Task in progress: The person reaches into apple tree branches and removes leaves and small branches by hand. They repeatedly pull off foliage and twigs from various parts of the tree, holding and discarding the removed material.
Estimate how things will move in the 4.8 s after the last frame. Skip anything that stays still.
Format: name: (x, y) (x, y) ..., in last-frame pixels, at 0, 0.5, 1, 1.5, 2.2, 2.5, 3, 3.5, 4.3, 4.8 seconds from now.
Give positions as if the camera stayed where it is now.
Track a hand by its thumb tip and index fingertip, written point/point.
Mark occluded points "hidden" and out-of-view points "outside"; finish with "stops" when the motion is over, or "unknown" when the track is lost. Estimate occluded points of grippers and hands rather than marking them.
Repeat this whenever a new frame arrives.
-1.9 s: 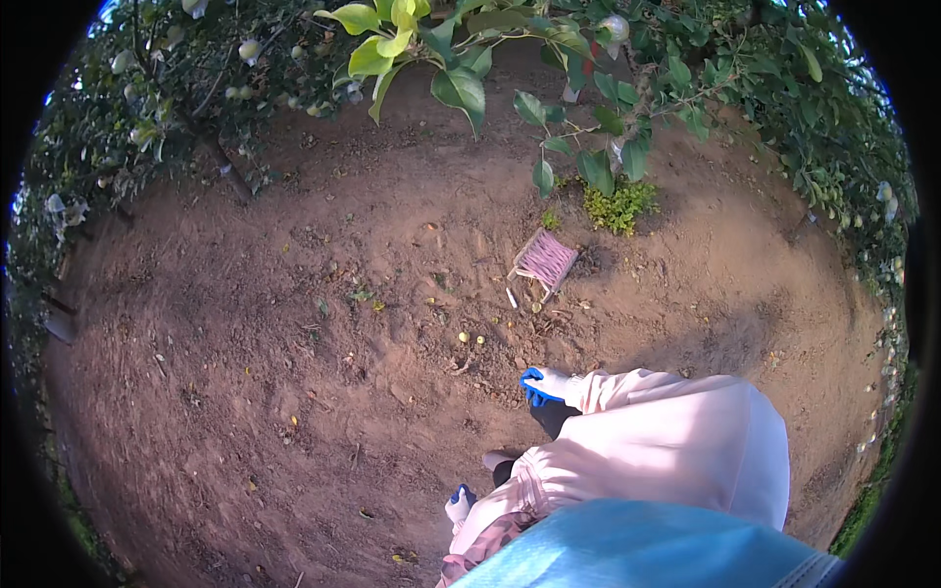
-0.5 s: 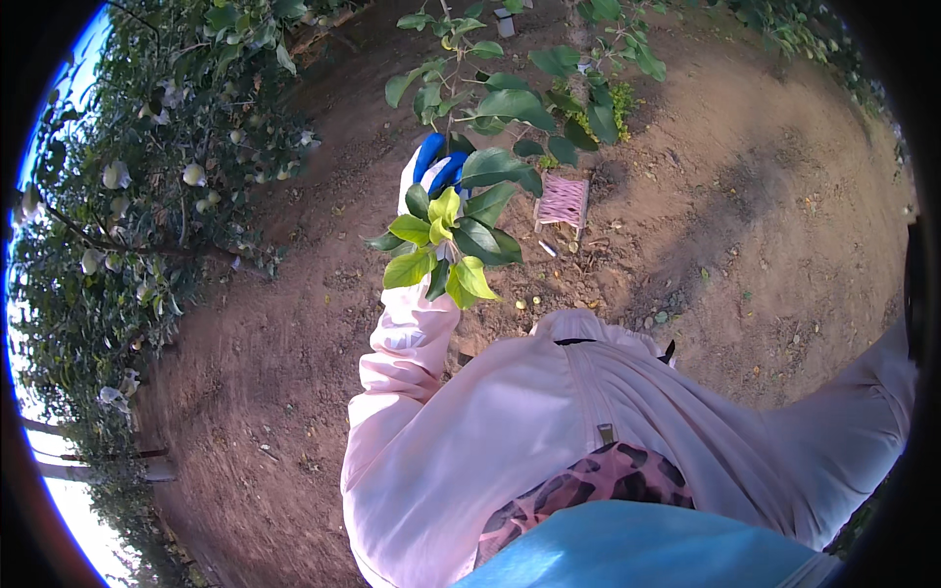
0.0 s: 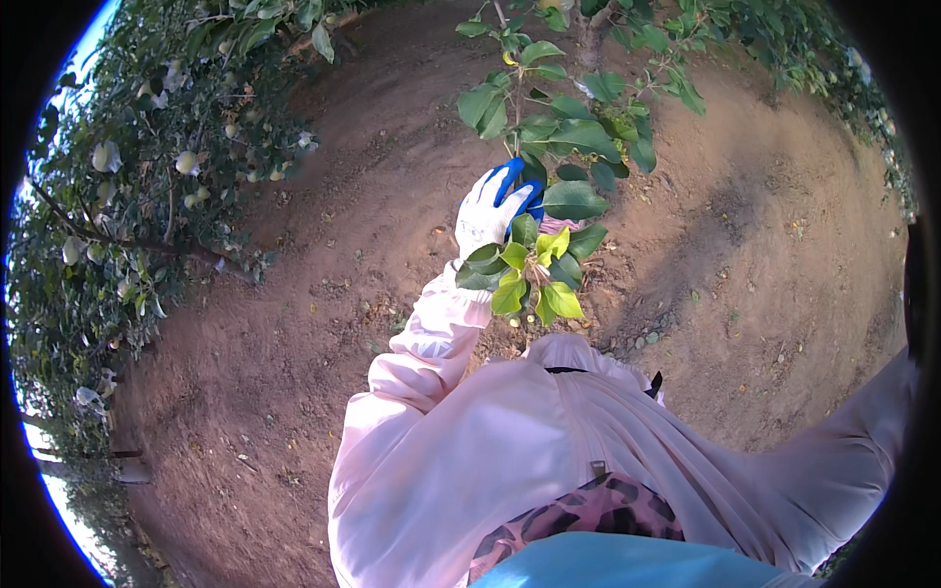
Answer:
apple shoot with bright yellow-green leaf rosette: (535, 272) (565, 270) (557, 277) (562, 274) (524, 276) (513, 273) (428, 223) (428, 223) (428, 223) (473, 162)
left hand: (529, 213)/(532, 185) (544, 221)/(554, 193) (529, 225)/(533, 199) (533, 224)/(537, 199) (516, 210)/(508, 183) (471, 214)/(453, 188) (514, 207)/(488, 184) (605, 194)/(598, 170) (546, 320)/(537, 299) (439, 438)/(429, 422)

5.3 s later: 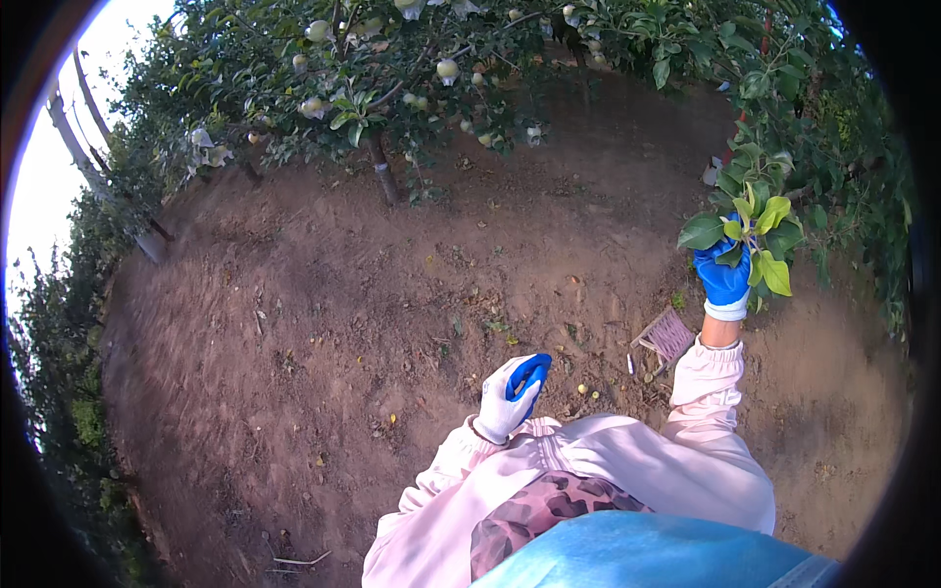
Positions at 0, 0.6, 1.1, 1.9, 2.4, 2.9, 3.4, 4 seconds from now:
apple shoot with bright yellow-green leaf rosette: (753, 235) (689, 208) (800, 266) hidden hidden hidden hidden hidden
left hand: (539, 375)/(543, 360) (573, 379)/(562, 375) (459, 308)/(455, 303) (383, 212)/(384, 201) (391, 120)/(394, 110) (343, 45)/(346, 36) (357, 8)/(355, 6) (353, 11)/(354, 9)
right hand: (746, 228)/(734, 211) (707, 246)/(688, 227) (606, 198)/(593, 185) (409, 84)/(402, 83) (354, 3)/(357, 1) outside (362, 13)/(363, 5) (369, 0)/outside

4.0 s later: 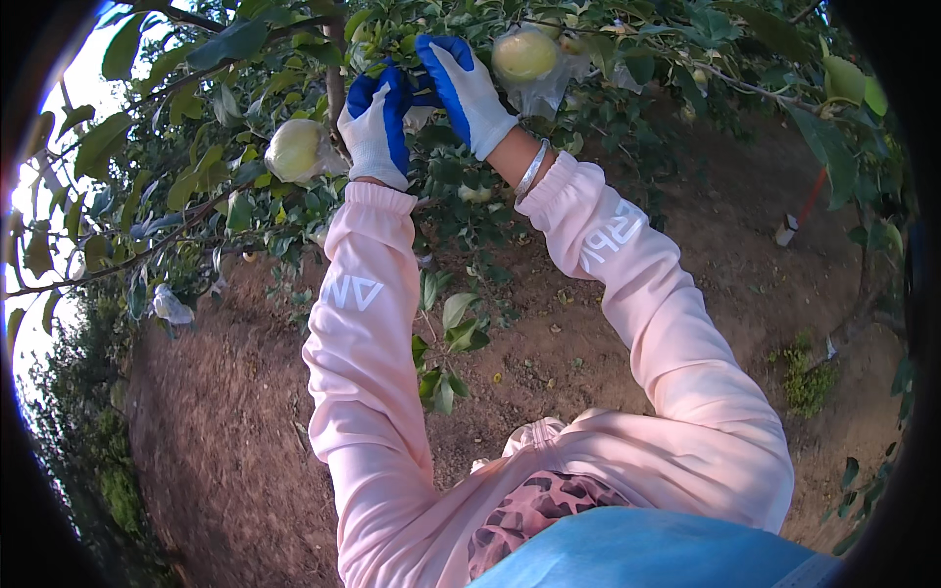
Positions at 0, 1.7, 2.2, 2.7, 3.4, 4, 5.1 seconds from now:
small green leaf piece: hidden (406, 58) (417, 85) hidden hidden hidden hidden
left hand: (387, 75)/(387, 68) (397, 73)/(391, 59) (402, 79)/(393, 58) (414, 86)/(401, 63) (413, 84)/(402, 63) (413, 86)/(400, 59) (487, 399)/(501, 370)
right hand: (426, 49)/(426, 43) (423, 63)/(422, 57) (432, 95)/(423, 81) (372, 49)/(386, 28) (383, 44)/(404, 29) (480, 141)/(483, 115) (696, 157)/(695, 127)

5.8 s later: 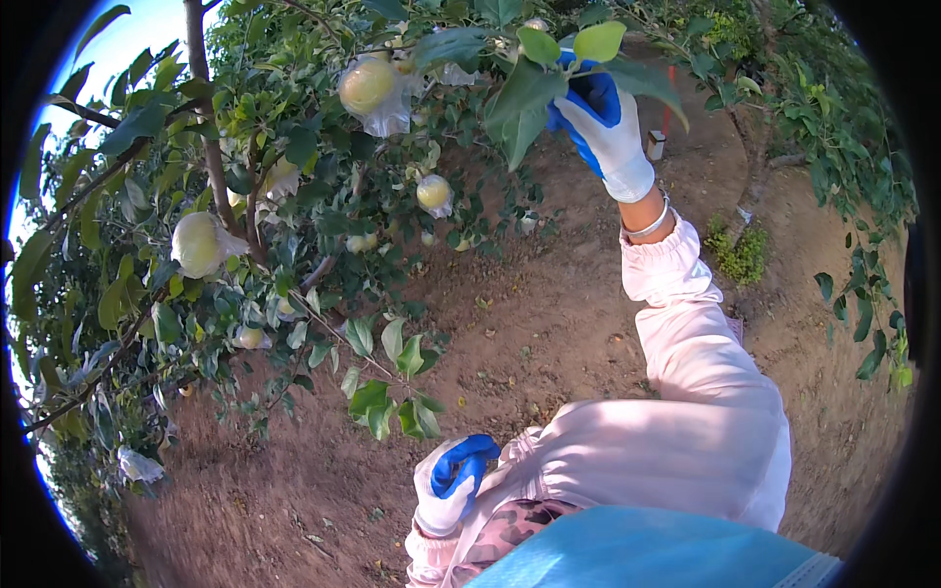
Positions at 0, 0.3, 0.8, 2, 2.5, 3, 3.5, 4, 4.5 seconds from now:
apple shoot with broad dark leaves and two pale tip leaves: (568, 62) (521, 174) (604, 183) (570, 108) hidden hidden hidden hidden hidden
long thin apple branch with sparse leaves: hidden hidden hidden (637, 34) (637, 150) (639, 184) (642, 183) (641, 176) (631, 168)
left hand: (480, 466)/(482, 444) (507, 442)/(512, 418) (554, 291)/(548, 268) (522, 178)/(494, 143) (601, 233)/(556, 200) (596, 229)/(577, 218) (588, 246)/(577, 234) (574, 264)/(565, 261) (543, 293)/(537, 278)
right hand: (547, 100)/(551, 56) (523, 180)/(518, 144) (571, 184)/(566, 158) (624, 20)/(609, 18) (640, 153)/(627, 148) (643, 188)/(633, 182) (642, 192)/(635, 182) (639, 185)/(634, 175) (634, 176)/(621, 168)

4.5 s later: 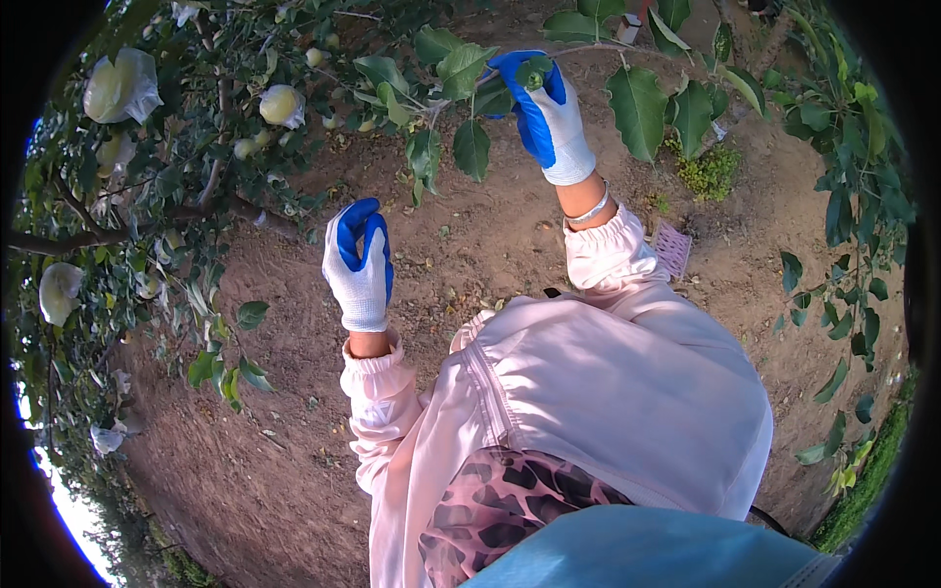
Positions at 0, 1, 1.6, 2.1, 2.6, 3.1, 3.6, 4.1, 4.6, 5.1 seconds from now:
apple branch with small yellowish tip leaves: hidden hidden hidden hidden hidden hidden (42, 411) (105, 455) (130, 488) (138, 512)
left hand: (377, 229)/(371, 210) (382, 344)/(382, 346) (351, 432)/(348, 420) (331, 439)/(331, 427) (297, 410)/(300, 397) (270, 400)/(273, 387) (249, 458)/(252, 448) (173, 492)/(167, 484) (139, 483)/(125, 481) (135, 479)/(125, 486)
right hand: (523, 73)/(509, 59) (352, 281)/(339, 280) (262, 337)/(263, 343) (273, 345)/(271, 346) (268, 361)/(261, 355) (249, 350)/(244, 345) (89, 397)/(68, 374) (116, 402)/(109, 396) (133, 418)/(119, 420) (126, 453)/(109, 443)

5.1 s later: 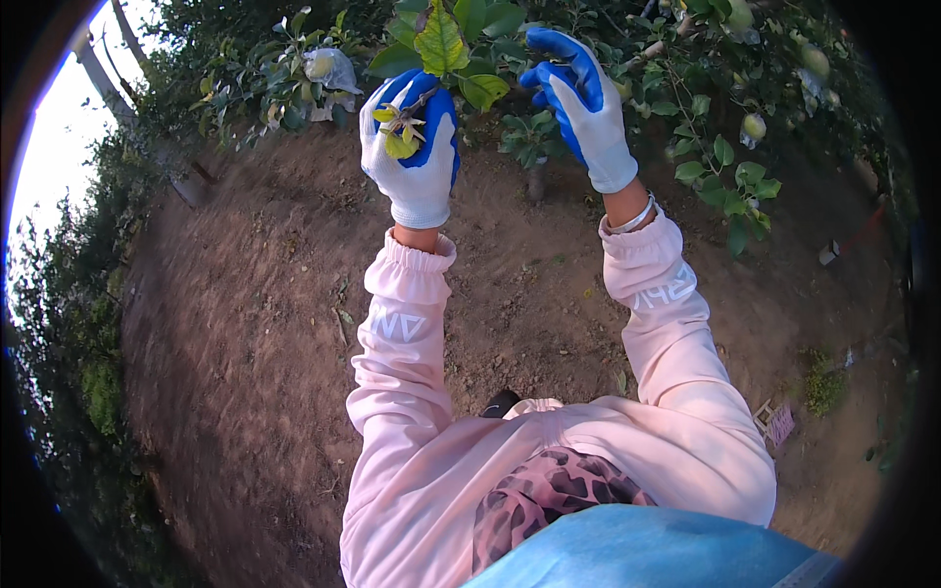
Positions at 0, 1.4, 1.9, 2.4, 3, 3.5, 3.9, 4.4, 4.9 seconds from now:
apple branch with small yellowish tip leaves: (416, 106) (396, 174) (383, 183) (380, 183) (361, 184) (367, 184) (349, 170) (353, 160) (355, 155)
curled yellow-green leaf: (440, 41) (474, 115) (491, 124) (493, 134) (504, 145) (498, 153) (510, 137) (451, 133) (444, 139)
left hand: (444, 105)/(422, 80) (411, 146)/(418, 127) (405, 141)/(424, 134) (419, 144)/(439, 142) (423, 151)/(438, 147) (424, 148)/(437, 158) (383, 139)/(388, 103) (387, 130)/(393, 108) (401, 149)/(401, 125)
right hand: (543, 78)/(540, 41) (437, 149)/(452, 109) (440, 145)/(453, 123) (444, 151)/(452, 136) (442, 158)/(450, 141) (448, 163)/(456, 151) (433, 160)/(431, 138) (410, 154)/(409, 123) (408, 153)/(415, 130)

